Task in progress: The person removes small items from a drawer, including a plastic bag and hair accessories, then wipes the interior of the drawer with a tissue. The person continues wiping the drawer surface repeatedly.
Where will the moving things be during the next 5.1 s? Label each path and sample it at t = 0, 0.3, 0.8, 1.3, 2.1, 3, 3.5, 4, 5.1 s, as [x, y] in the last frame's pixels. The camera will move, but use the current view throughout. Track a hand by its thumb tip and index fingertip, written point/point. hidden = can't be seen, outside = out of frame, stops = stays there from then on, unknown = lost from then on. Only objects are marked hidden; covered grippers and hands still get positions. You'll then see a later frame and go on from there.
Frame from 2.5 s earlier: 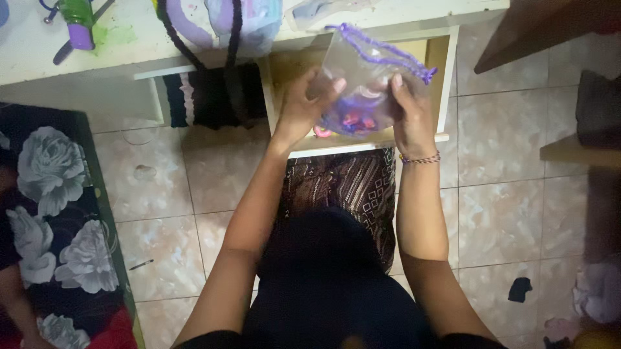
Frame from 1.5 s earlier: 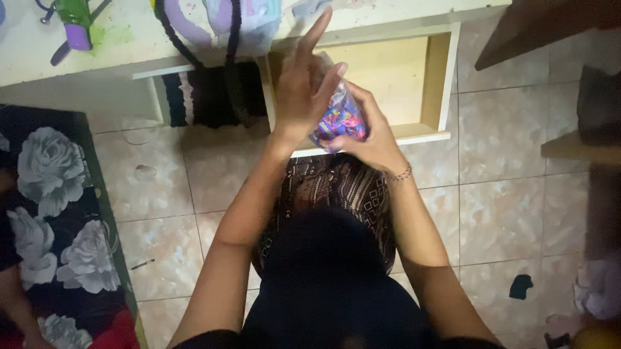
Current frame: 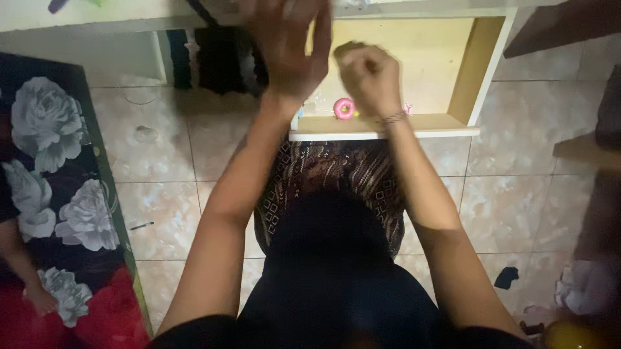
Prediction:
pink donut-shaped accessory: [343, 109] [343, 109] [343, 109] [343, 109] [390, 67] hidden hidden [385, 95] [385, 95]
neon yellow plastic piece: [356, 114] [356, 114] [356, 114] [356, 114] [356, 114] [359, 80] [329, 65] [314, 78] [278, 80]
left hand: [326, 4]/outside [308, 80]/[314, 75] [282, 83]/[284, 70] [302, 82]/[306, 69] [287, 93]/[292, 71] [286, 88]/[289, 71] [296, 86]/[298, 75] [306, 84]/[310, 69] [277, 85]/[283, 76]
right hand: [348, 63]/[344, 59] [302, 57]/[297, 39] [375, 48]/[369, 44] [348, 91]/[363, 95] [360, 90]/[364, 88] [353, 64]/[338, 65] [340, 53]/[319, 44] [335, 77]/[320, 75] [305, 107]/[307, 98]

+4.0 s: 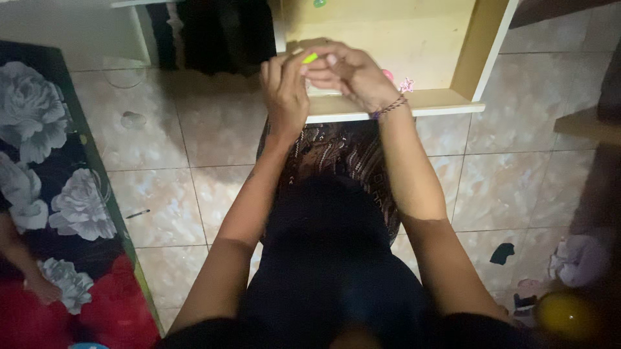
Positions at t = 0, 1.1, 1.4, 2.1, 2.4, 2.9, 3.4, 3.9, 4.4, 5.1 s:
neon yellow plastic piece: [310, 58] [270, 62] [269, 58] [270, 57] [286, 56] [317, 78] [321, 77] [321, 77] [321, 83] [269, 67]
small green bead: [319, 3] [319, 3] [319, 3] [319, 3] [319, 3] [319, 3] [318, 30] [317, 55] [316, 78] [315, 78]
left hand: [301, 66]/[305, 49] [270, 67]/[275, 56] [270, 66]/[275, 52] [270, 64]/[272, 50] [282, 63]/[276, 36] [311, 61]/[323, 69] [312, 60]/[329, 54] [311, 61]/[328, 54] [300, 59]/[319, 58] [264, 41]/[277, 54]
right hand: [333, 57]/[316, 55] [300, 90]/[302, 80] [304, 88]/[306, 85] [300, 97]/[304, 97] [310, 68]/[308, 70] [335, 15]/[329, 8] [327, 16]/[334, 11] [327, 17]/[327, 8] [318, 68]/[317, 70] [318, 72]/[315, 64]

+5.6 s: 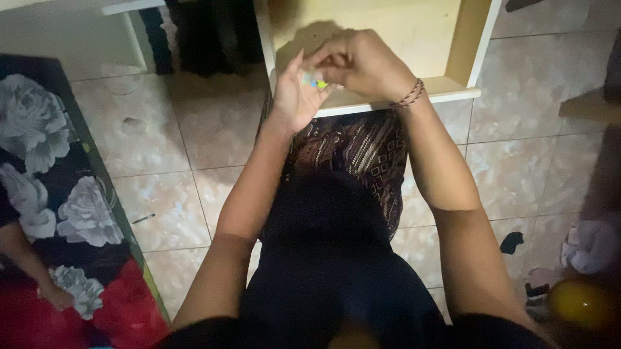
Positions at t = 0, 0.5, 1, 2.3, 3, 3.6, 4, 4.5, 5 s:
pink donut-shaped accessory: [382, 74] [382, 74] [387, 49] hidden [382, 71] stops
neon yellow plastic piece: [321, 84] hidden hidden [331, 66] hidden hidden [378, 54] [397, 6] outside
small green bead: [310, 79] hidden hidden [324, 64] hidden hidden hidden hidden hidden
small blue plastic piece: [313, 83] hidden hidden [328, 71] hidden hidden hidden hidden hidden
thin white stick: hidden [355, 87] hidden [327, 38] [329, 74] [344, 49] [377, 67] [424, 41] [467, 16]
left hand: [301, 50]/[328, 57] [340, 79]/[342, 84] [321, 90]/[308, 95] [314, 39]/[335, 45] [322, 47]/[340, 50] [347, 44]/[365, 40] [373, 30]/[391, 35] [502, 32]/outside outside
right hand: [319, 70]/[313, 60] [387, 76]/[396, 66] [377, 75]/[379, 79] [346, 60]/[350, 64] [377, 38]/[379, 30] [356, 57]/[362, 53] [430, 31]/[435, 2] [507, 46]/[498, 7] [482, 7]/outside

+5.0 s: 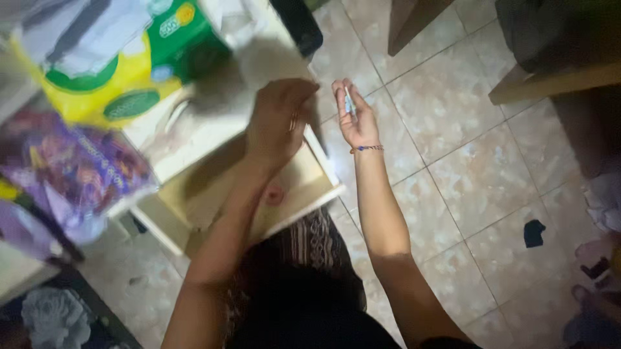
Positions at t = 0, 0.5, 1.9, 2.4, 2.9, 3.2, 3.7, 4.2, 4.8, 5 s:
pink donut-shaped accessory: [273, 195] [273, 195] [273, 195] [273, 195] [273, 195] [273, 195] [273, 195] [304, 168] [278, 160] [265, 169]
small pink and white hair clip: [299, 184] [299, 184] [299, 184] [299, 184] [299, 184] [299, 184] [299, 184] [313, 168] [283, 167] [269, 177]
neon yellow plastic piece: [300, 78] [304, 48] hidden hidden hidden hidden hidden hidden hidden hidden
thin white stick: [348, 101] [298, 42] hidden hidden hidden hidden hidden hidden hidden hidden
crumpled white paper scrap: [233, 17] [233, 17] outside [323, 39] hidden hidden hidden hidden hidden hidden
left hand: [304, 106]/[311, 91] [282, 94]/[278, 77] [293, 66]/[290, 59] [316, 102]/[297, 43] [317, 103]/[302, 45] [319, 93]/[299, 44] [274, 129]/[286, 125] [301, 166]/[299, 158] [281, 155]/[285, 159] [268, 163]/[270, 163]
right hand: [356, 90]/[345, 84] [307, 36]/[300, 34] outside [332, 36]/[330, 34] [326, 34]/[320, 32] [354, 60]/[349, 68] [327, 135]/[323, 131] [318, 166]/[318, 158] [289, 163]/[286, 149] [275, 172]/[271, 152]

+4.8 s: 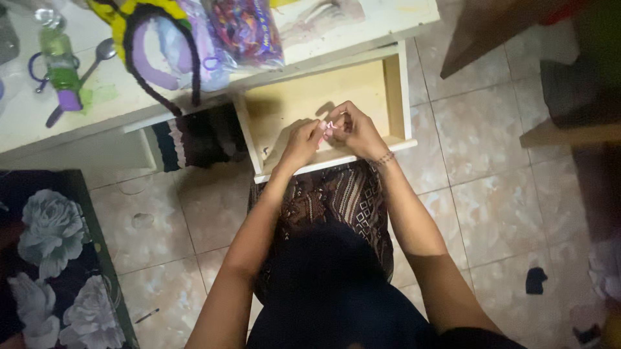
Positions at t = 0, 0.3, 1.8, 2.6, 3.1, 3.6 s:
pink donut-shaped accessory: [322, 127] [316, 124] [202, 147] [264, 141] [379, 19] hidden
left hand: [322, 127]/[324, 133] [315, 125]/[315, 127] [196, 144]/[198, 130] [265, 148]/[260, 133] [284, 165]/[284, 155] [301, 193]/[273, 152]
right hand: [332, 132]/[332, 118] [321, 132]/[324, 111] [149, 93]/[142, 88] [273, 144]/[267, 127] [398, 8]/[405, 8] [309, 153]/[308, 151]

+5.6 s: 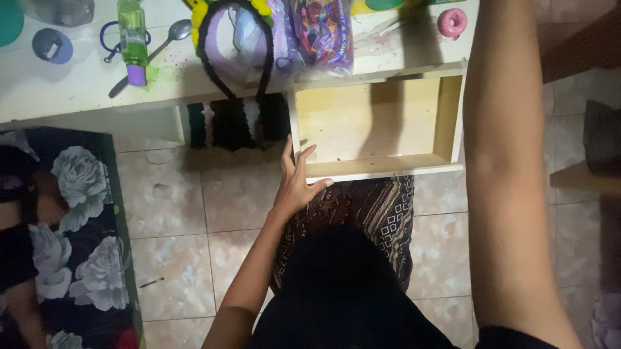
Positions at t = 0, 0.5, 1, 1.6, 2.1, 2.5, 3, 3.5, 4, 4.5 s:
white tissue sheet: hidden hidden [467, 55] [320, 110] [339, 134] [342, 106] [367, 97] [429, 99] [431, 108] [376, 133]
left hand: [332, 183]/[312, 145] [330, 183]/[312, 148] [331, 186]/[306, 146] [304, 152]/[285, 129] [305, 153]/[289, 126] stops

